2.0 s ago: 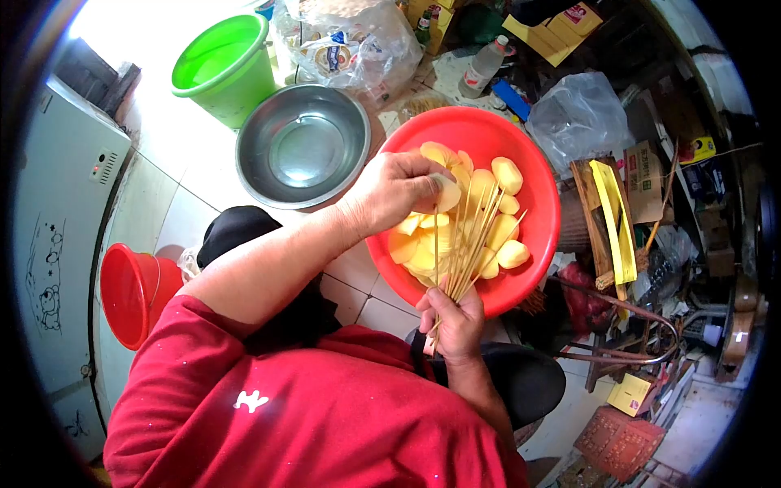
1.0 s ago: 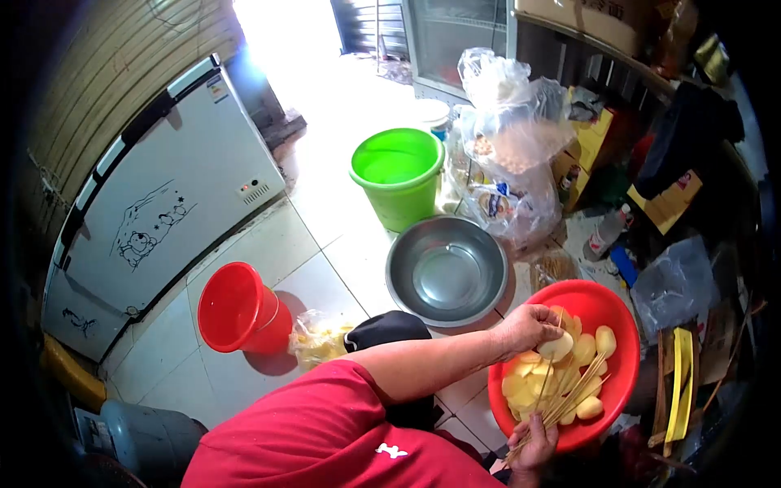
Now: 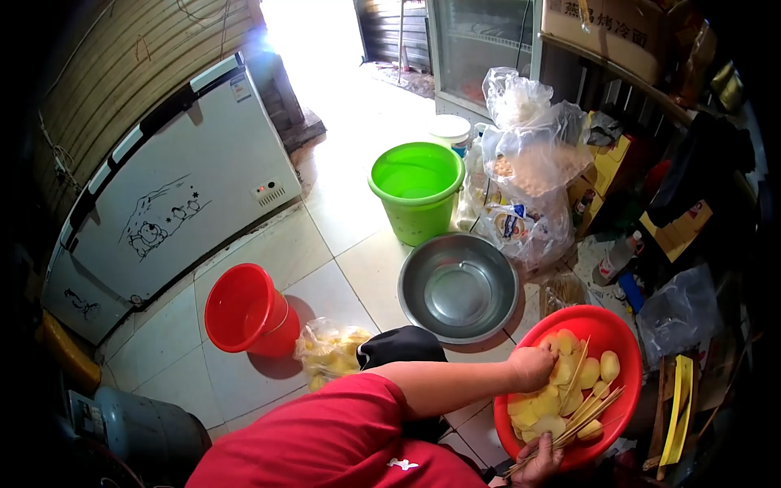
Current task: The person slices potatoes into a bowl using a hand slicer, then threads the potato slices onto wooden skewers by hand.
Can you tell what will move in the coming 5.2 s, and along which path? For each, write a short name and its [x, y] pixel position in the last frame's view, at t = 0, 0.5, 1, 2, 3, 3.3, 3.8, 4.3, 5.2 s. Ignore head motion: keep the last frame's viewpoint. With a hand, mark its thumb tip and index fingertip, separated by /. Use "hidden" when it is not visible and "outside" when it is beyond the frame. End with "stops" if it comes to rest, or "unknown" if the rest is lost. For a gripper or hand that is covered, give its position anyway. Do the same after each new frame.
wooden skewer: [570, 388] [572, 392] [577, 395] [555, 396] [551, 394] [551, 393] [558, 399] [568, 398] [560, 396]
potato slice: hidden hidden hidden [571, 348] [575, 331] [573, 340] [568, 384] [565, 405] [557, 404]
left hand: [551, 373]/[550, 362] [535, 380]/[543, 363] [531, 362]/[536, 351] [570, 344]/[570, 342] [580, 326]/[579, 325] [579, 326]/[579, 327] [576, 373]/[568, 375] [553, 362]/[554, 351] [538, 371]/[536, 364]
right hand: [551, 431]/[540, 441] [551, 435]/[547, 435] [557, 435]/[552, 434] [539, 438]/[535, 437] [537, 440]/[532, 438] [536, 439]/[531, 438] [537, 437]/[532, 437] [550, 435]/[545, 433] [544, 434]/[539, 433]

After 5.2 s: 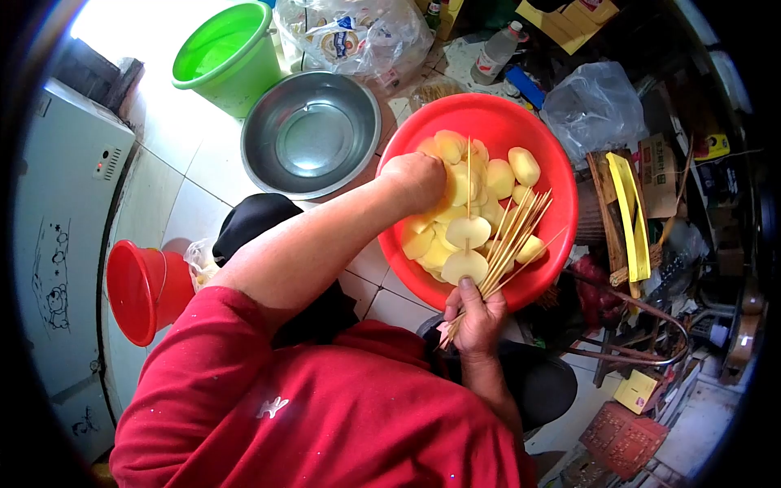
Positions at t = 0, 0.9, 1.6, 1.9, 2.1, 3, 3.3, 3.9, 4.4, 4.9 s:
bundle of wooden skewers: [500, 265] [495, 260] [500, 259] [493, 262] [500, 261] [523, 261] [523, 263] [500, 263] stops
wooden skewer: [467, 220] [452, 219] [456, 219] [455, 220] [467, 220] [496, 219] [496, 220] [459, 223] [467, 223] [465, 225]
potato slice: [465, 267] [455, 277] [456, 275] [451, 279] [459, 274] [485, 266] [485, 268] [461, 278] stops
potato slice: [469, 232] [454, 237] [457, 237] [454, 242] [463, 238] [493, 234] [494, 235] [461, 242] stops
potato slice: hidden [442, 116] [453, 140] [459, 162] [470, 200] [498, 206] [499, 208] [459, 212] [468, 211] [467, 213]
potato slice: hidden hidden hidden hidden hidden hidden hidden [451, 129] [473, 147] [471, 160]
left hand: [426, 194]/[421, 185] [441, 110]/[447, 104] [450, 122]/[458, 123] [463, 140]/[462, 143] [475, 182]/[469, 184] [457, 189]/[452, 170] [441, 179]/[442, 169] [447, 114]/[449, 114] [467, 133]/[467, 135] [472, 142]/[469, 148]
right hand: [467, 278]/[461, 277] [458, 287]/[450, 289] [458, 285]/[453, 288] [452, 288]/[447, 288] [456, 285]/[451, 285] [485, 277]/[477, 281] [486, 278]/[477, 283] [464, 288]/[457, 290] [468, 287]/[461, 287] [459, 288]/[454, 287]

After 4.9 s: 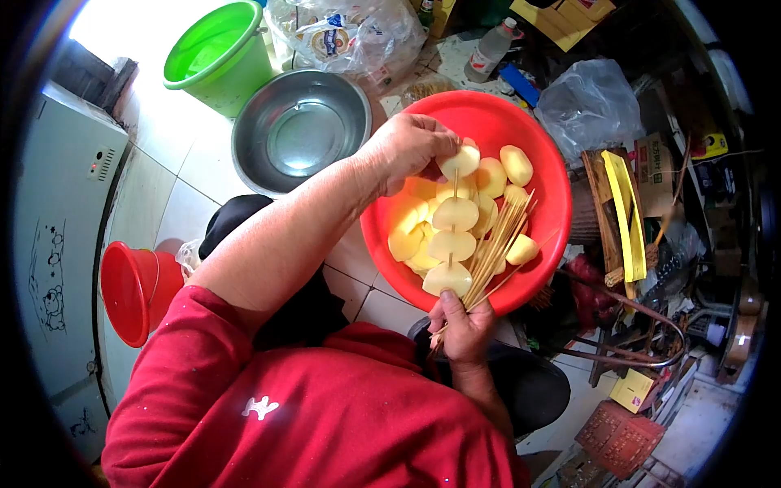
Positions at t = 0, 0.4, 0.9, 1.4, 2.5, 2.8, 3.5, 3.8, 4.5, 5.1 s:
bundle of wooden skewers: [488, 266] [496, 264] [496, 265] [511, 270] [492, 265] [490, 265] [489, 266] [492, 266] [503, 266] [547, 299]
wooden skewer: [453, 227] [467, 224] [470, 229] [487, 224] [451, 227] [448, 227] [444, 231] [450, 232] [463, 228] [540, 253]
potato slice: [448, 281] [457, 274] [458, 276] [475, 271] [452, 282] [450, 282] [447, 284] [450, 283] [462, 280] [528, 286]
potato slice: [451, 245] [464, 241] [466, 246] [484, 242] [452, 250] [451, 251] [447, 254] [452, 253] [463, 248] [537, 266]
potato slice: [455, 215] [469, 213] [474, 218] [490, 212] [453, 219] [450, 219] [446, 224] [450, 224] [464, 218] [543, 245]
potato slice: [459, 160] [472, 186] [477, 189] [494, 182] [450, 187] [447, 187] [443, 190] [448, 194] [462, 188] [547, 224]
potato slice: hidden hidden hidden hidden [434, 136] [434, 119] [440, 144] [447, 164] [462, 161] [552, 208]
left hand: [459, 141]/[457, 147] [471, 197]/[470, 179] [463, 230]/[473, 177] [455, 205]/[471, 156] [433, 121]/[437, 119] [432, 110]/[437, 105] [445, 122]/[446, 119] [456, 148]/[453, 150] [454, 132]/[455, 140] [422, 223]/[433, 199]
right hand: [447, 291]/[442, 290] [455, 287]/[450, 286] [457, 287]/[450, 287] [474, 281]/[468, 282] [455, 293]/[447, 296] [452, 294]/[444, 294] [451, 295]/[445, 291] [451, 295]/[445, 292] [466, 290]/[459, 292] [531, 291]/[523, 297]

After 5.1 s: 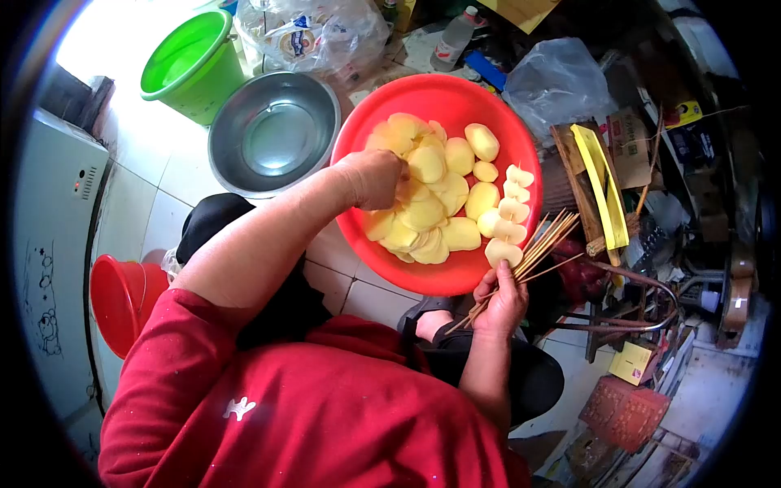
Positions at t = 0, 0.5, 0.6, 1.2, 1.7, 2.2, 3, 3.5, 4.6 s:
bundle of wooden skewers: [525, 265] [517, 266] [510, 266] [511, 256] [518, 260] [505, 259] [502, 258] [493, 212] [485, 196]
wooden skewer: [512, 220] [501, 225] [493, 226] [490, 222] [498, 221] [483, 222] [463, 227] [463, 227] hidden
potato slice: [503, 253] [496, 261] [488, 262] [488, 255] [497, 256] [485, 258] [456, 257] stops
potato slice: [510, 232] [499, 237] [491, 239] [489, 233] [499, 235] [485, 234] [462, 237] [462, 237] hidden
potato slice: [514, 211] [502, 219] [494, 220] [493, 215] [502, 214] [487, 214] [466, 220] [466, 220] hidden
potato slice: [516, 192] [504, 199] [494, 201] [493, 197] [502, 195] [486, 195] [465, 203] [465, 203] hidden
potato slice: [520, 176] [506, 183] [496, 185] [496, 183] [505, 180] [487, 180] [465, 188] [465, 188] hidden
left hand: [392, 201]/[402, 178] [377, 202]/[390, 186] [381, 201]/[389, 184] [437, 193]/[447, 171] [455, 189]/[457, 182] [410, 183]/[419, 177] [417, 175]/[434, 167] [414, 168]/[421, 162] [382, 182]/[396, 161]
right hand: [507, 258]/[500, 265] [496, 262]/[492, 265] [491, 262]/[486, 264] [488, 258]/[481, 256] [492, 264]/[487, 260] [482, 261]/[476, 261] [487, 272]/[482, 269] [482, 229]/[476, 229] [471, 225]/[466, 208]

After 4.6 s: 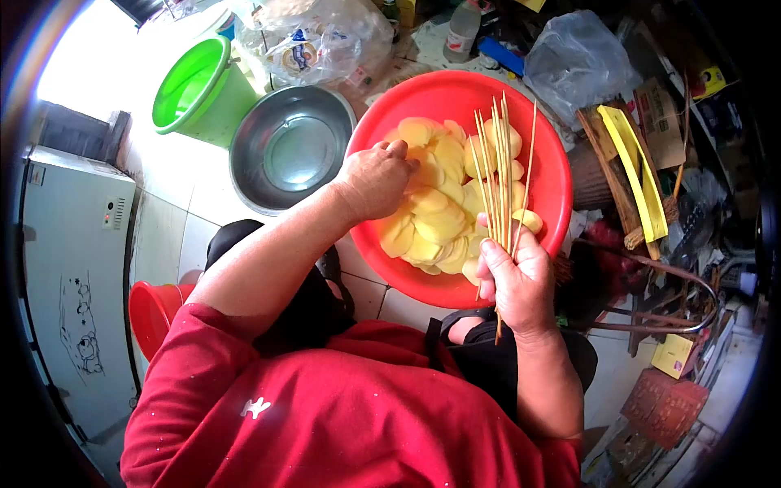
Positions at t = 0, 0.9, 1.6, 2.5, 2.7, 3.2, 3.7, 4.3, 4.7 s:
bundle of wooden skewers: [502, 207] [483, 217] [477, 210] [479, 207] [481, 204] [490, 207] [501, 203] [500, 210] [497, 211]
wooden skewer: hidden hidden [441, 205] [444, 212] [450, 209] [437, 170] [446, 178] [438, 186] [429, 189]
potato slice: hidden [410, 170] [405, 136] [425, 163] [446, 192] [446, 189] [466, 220] [465, 231] [462, 242]
left hand: [397, 195]/[409, 171] [394, 161]/[391, 154] [392, 128]/[398, 117] [410, 137]/[415, 138] [434, 166]/[435, 167] [434, 171]/[434, 173] [398, 176]/[395, 163] [391, 161]/[397, 154] [362, 90]/[367, 88]
right hand: [487, 242]/[482, 222] [473, 251]/[466, 236] [458, 248]/[460, 242] [450, 248]/[457, 242] [453, 237]/[459, 234] [457, 233]/[459, 223] [469, 230]/[466, 223] [467, 241]/[464, 234] [465, 253]/[463, 249]

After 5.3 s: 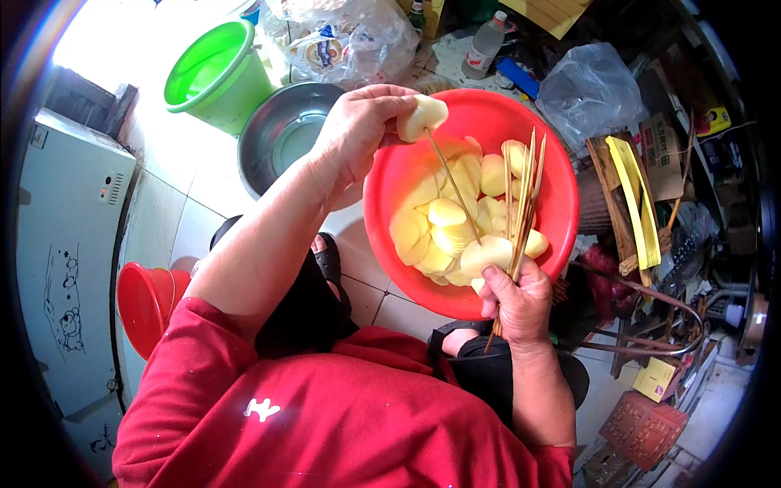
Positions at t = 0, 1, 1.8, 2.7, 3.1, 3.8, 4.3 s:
potato slice: [422, 117] [478, 209] [479, 216] [476, 224] [472, 225] [482, 215] [484, 216]
potato slice: hidden hidden [427, 134] [430, 122] [431, 124] [468, 185] [469, 186]
left hand: [411, 95]/[418, 98] [455, 166]/[448, 168] [423, 133]/[424, 128] [419, 108]/[432, 104] [421, 100]/[425, 104] [414, 180]/[419, 170] [415, 170]/[416, 162]

